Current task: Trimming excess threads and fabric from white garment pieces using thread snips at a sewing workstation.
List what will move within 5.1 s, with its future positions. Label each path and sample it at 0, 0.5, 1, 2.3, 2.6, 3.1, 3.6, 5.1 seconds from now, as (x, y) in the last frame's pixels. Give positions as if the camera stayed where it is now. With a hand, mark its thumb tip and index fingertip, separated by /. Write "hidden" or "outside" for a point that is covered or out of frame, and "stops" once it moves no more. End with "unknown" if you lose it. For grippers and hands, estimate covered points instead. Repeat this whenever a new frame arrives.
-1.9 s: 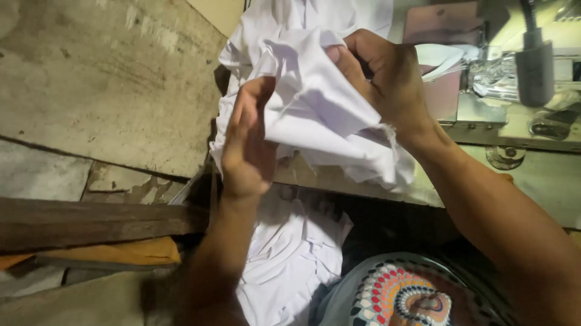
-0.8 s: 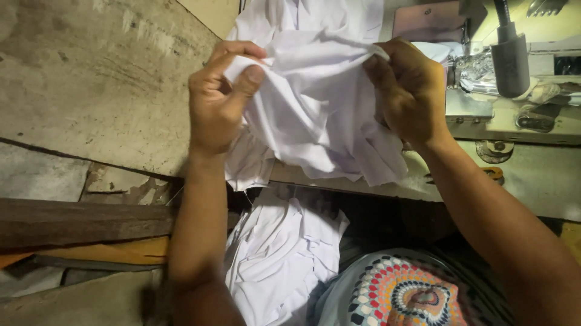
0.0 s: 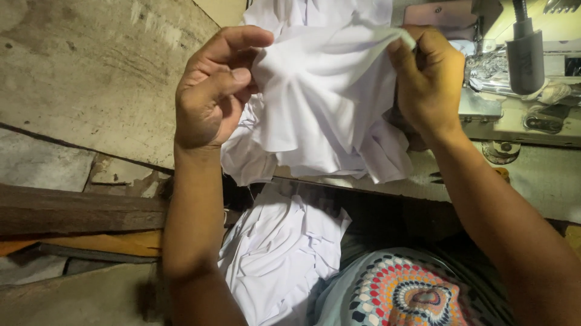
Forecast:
white garment piece: (325, 95) (345, 123) (338, 128) (317, 94) (292, 78) (390, 145) (414, 149) (445, 146)
left hand: (241, 79)/(266, 40) (317, 104)/(349, 97) (258, 166)/(300, 166) (280, 3)/(289, 16) outside (412, 57)/(407, 69) (445, 93)/(445, 94) (463, 68)/(455, 85)
right hand: (393, 38)/(404, 59) (404, 80)/(398, 85) (333, 76)/(327, 71) (329, 150)/(348, 137) (351, 130)/(350, 111) (455, 182)/(462, 175) (446, 85)/(437, 90) (493, 137)/(481, 149)

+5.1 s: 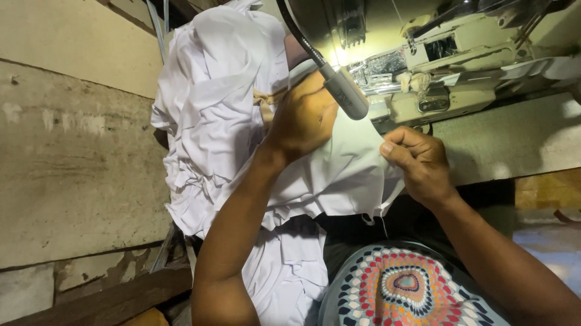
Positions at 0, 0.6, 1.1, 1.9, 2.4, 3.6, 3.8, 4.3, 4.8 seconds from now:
white garment piece: (345, 163) (344, 164) (338, 160) (318, 141) (323, 141) (336, 136) (330, 120) (328, 112) (322, 102)
left hand: (328, 95)/(329, 110) (327, 87)/(335, 97) (324, 84)/(316, 90) (271, 107)/(275, 109) (288, 95)/(291, 95) (322, 114)/(337, 111) (315, 87)/(320, 87) (330, 135)/(344, 115) (346, 135)/(341, 126)
right hand: (383, 141)/(381, 152) (386, 133)/(383, 142) (378, 136)/(377, 140) (376, 150)/(370, 137) (400, 130)/(396, 116) (381, 177)/(377, 180) (366, 146)/(364, 147) (366, 154)/(359, 152) (367, 161)/(358, 161)

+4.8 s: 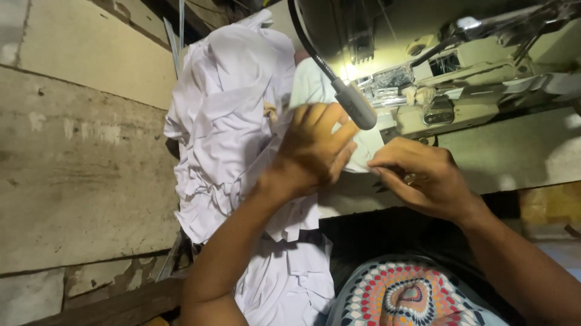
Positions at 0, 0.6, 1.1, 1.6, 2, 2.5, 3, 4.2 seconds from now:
white garment piece: (331, 113) (323, 126) (325, 130) (353, 154) (345, 137) (329, 119) (331, 114) (327, 133)
left hand: (353, 144)/(348, 136) (300, 146)/(288, 147) (331, 171)/(329, 168) (348, 148)/(349, 155) (333, 119)/(336, 126) (337, 143)/(331, 144) (349, 144)/(345, 143) (322, 125)/(330, 120)
right hand: (374, 169)/(365, 169) (356, 152)/(350, 151) (345, 170)/(336, 171) (389, 207)/(387, 214) (378, 166)/(374, 170) (366, 132)/(359, 125) (374, 150)/(372, 149) outside

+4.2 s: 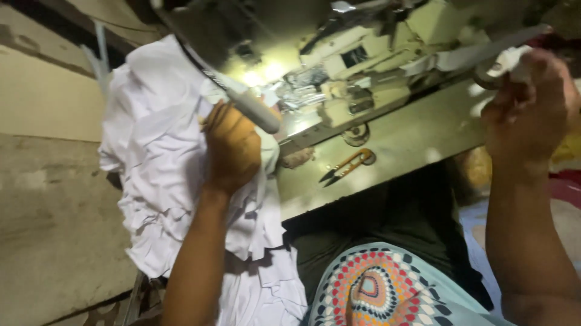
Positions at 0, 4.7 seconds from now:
white garment piece: (254, 140) (228, 78)
left hand: (248, 134)/(255, 127) (110, 184)/(113, 186)
right hand: (542, 62)/(527, 60) (310, 207)/(302, 200)

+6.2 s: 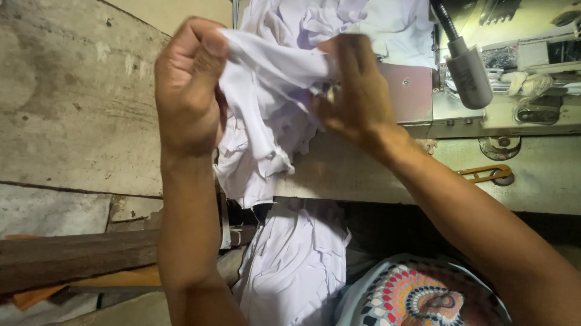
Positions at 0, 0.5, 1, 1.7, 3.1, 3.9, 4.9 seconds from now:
white garment piece: (272, 86) (274, 78) (290, 58) (335, 131) (394, 141) (392, 138) (428, 142)
left hand: (216, 36)/(228, 56) (223, 47)/(222, 17) (304, 29)/(305, 30) (310, 101)/(313, 101) (399, 96)/(414, 94) (420, 88)/(422, 89) (431, 70)/(435, 77)
right hand: (310, 86)/(323, 47) (338, 67)/(339, 65) (332, 53)/(324, 59) (419, 169)/(418, 165) (429, 93)/(427, 93) (418, 123)/(417, 120) (482, 146)/(468, 151)

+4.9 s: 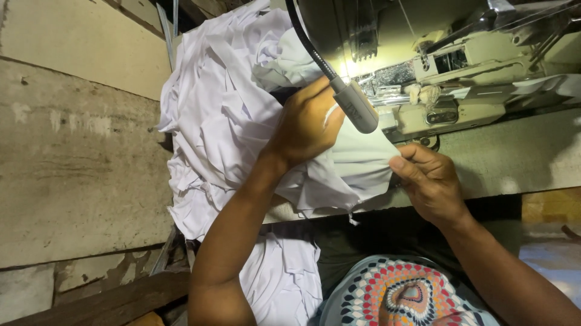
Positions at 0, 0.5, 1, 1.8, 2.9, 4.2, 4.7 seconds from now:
white garment piece: (350, 163) (347, 164) (348, 164) (345, 161) (343, 151) (356, 135) (364, 134)
left hand: (335, 102)/(341, 107) (339, 106)/(338, 113) (333, 102)/(329, 118) (336, 96)/(339, 102) (325, 165)/(326, 159) (363, 190)/(357, 188) (360, 198)/(352, 201)
right hand: (396, 159)/(386, 164) (396, 170)/(390, 177) (394, 165)/(388, 174) (394, 160)/(385, 163) (381, 152)/(379, 149) unknown

